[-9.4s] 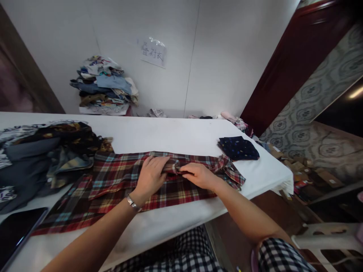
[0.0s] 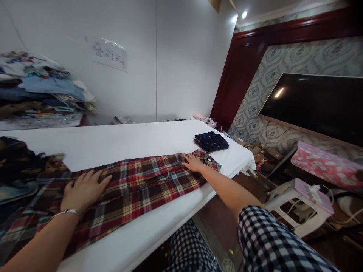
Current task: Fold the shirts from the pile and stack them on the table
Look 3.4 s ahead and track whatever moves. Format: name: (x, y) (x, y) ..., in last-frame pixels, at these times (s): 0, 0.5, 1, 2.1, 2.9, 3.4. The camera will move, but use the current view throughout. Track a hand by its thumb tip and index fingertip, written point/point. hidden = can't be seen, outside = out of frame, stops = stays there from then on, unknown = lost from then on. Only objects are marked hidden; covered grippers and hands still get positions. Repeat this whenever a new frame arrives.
red and brown plaid shirt: (133, 189) (134, 187) (138, 189) (155, 185) (170, 179) (146, 188)
right hand: (181, 162)/(183, 155) (184, 158)/(189, 153) (155, 170)/(157, 160) (149, 183)/(149, 174) (152, 181)/(150, 174) (146, 186)/(144, 176)

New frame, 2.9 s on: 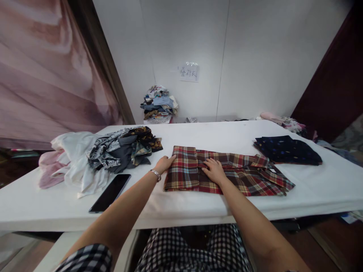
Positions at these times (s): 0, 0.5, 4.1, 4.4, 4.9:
red and brown plaid shirt: (218, 172) (198, 171) (197, 173) (195, 172) (210, 170)
left hand: (176, 156)/(172, 160) (165, 161)/(164, 157) (162, 166)/(161, 164) (165, 160)/(162, 156) (191, 155)/(187, 153)
right hand: (203, 168)/(203, 163) (198, 170)/(198, 162) (225, 160)/(224, 156) (193, 165)/(191, 158) (210, 161)/(204, 160)

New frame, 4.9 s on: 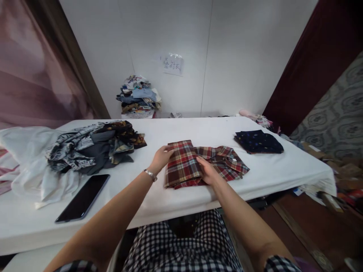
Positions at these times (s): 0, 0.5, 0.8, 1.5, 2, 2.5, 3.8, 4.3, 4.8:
red and brown plaid shirt: (196, 163) (196, 165) (196, 164) (194, 166) (196, 163) (195, 162) (182, 165) (182, 165) (186, 166)
left hand: (177, 151)/(173, 149) (175, 157)/(171, 157) (179, 152)/(178, 155) (172, 153)/(173, 159) (181, 194)/(180, 174) (169, 176)/(174, 176) (161, 162)/(158, 158) (161, 164)/(156, 159) (163, 158)/(159, 160)
right hand: (196, 155)/(191, 155) (197, 167)/(199, 156) (197, 161)/(201, 152) (195, 161)/(201, 152) (198, 177)/(202, 161) (198, 174)/(198, 162) (185, 170)/(184, 162) (181, 162)/(185, 154) (190, 166)/(191, 156)

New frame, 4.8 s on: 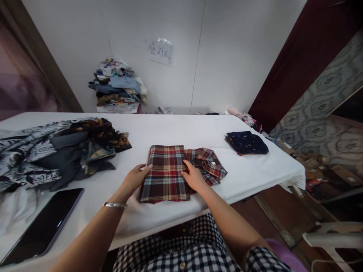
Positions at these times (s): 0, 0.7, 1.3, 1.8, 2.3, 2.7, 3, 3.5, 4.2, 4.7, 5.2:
red and brown plaid shirt: (179, 172) (178, 172) (178, 174) (176, 148) (172, 168) (173, 168) (172, 166) (172, 169) stops
left hand: (152, 165)/(147, 166) (154, 170)/(147, 166) (182, 155)/(181, 147) (175, 124)/(174, 119) (154, 188)/(158, 167) (156, 161)/(154, 158) (154, 167)/(150, 158) (155, 164)/(154, 158) (157, 153)/(157, 155) (163, 164)/(158, 153) (162, 171)/(160, 162)
right hand: (183, 172)/(184, 160) (186, 178)/(185, 167) (192, 188)/(196, 177) (193, 154)/(199, 137) (200, 181)/(194, 163) (195, 158)/(198, 152) (192, 163)/(194, 152) (195, 162)/(195, 154) (191, 155)/(189, 151) (185, 161)/(185, 150) (185, 164)/(184, 159)

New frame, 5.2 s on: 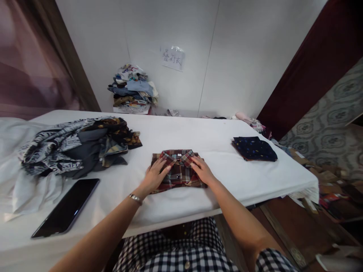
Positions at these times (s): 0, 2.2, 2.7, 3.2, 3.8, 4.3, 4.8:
red and brown plaid shirt: (178, 169) hidden (267, 137) (234, 147) stops
black and white patterned shirt: (54, 147) (54, 147) (54, 147) (54, 147) (54, 147) (60, 147) (35, 84)

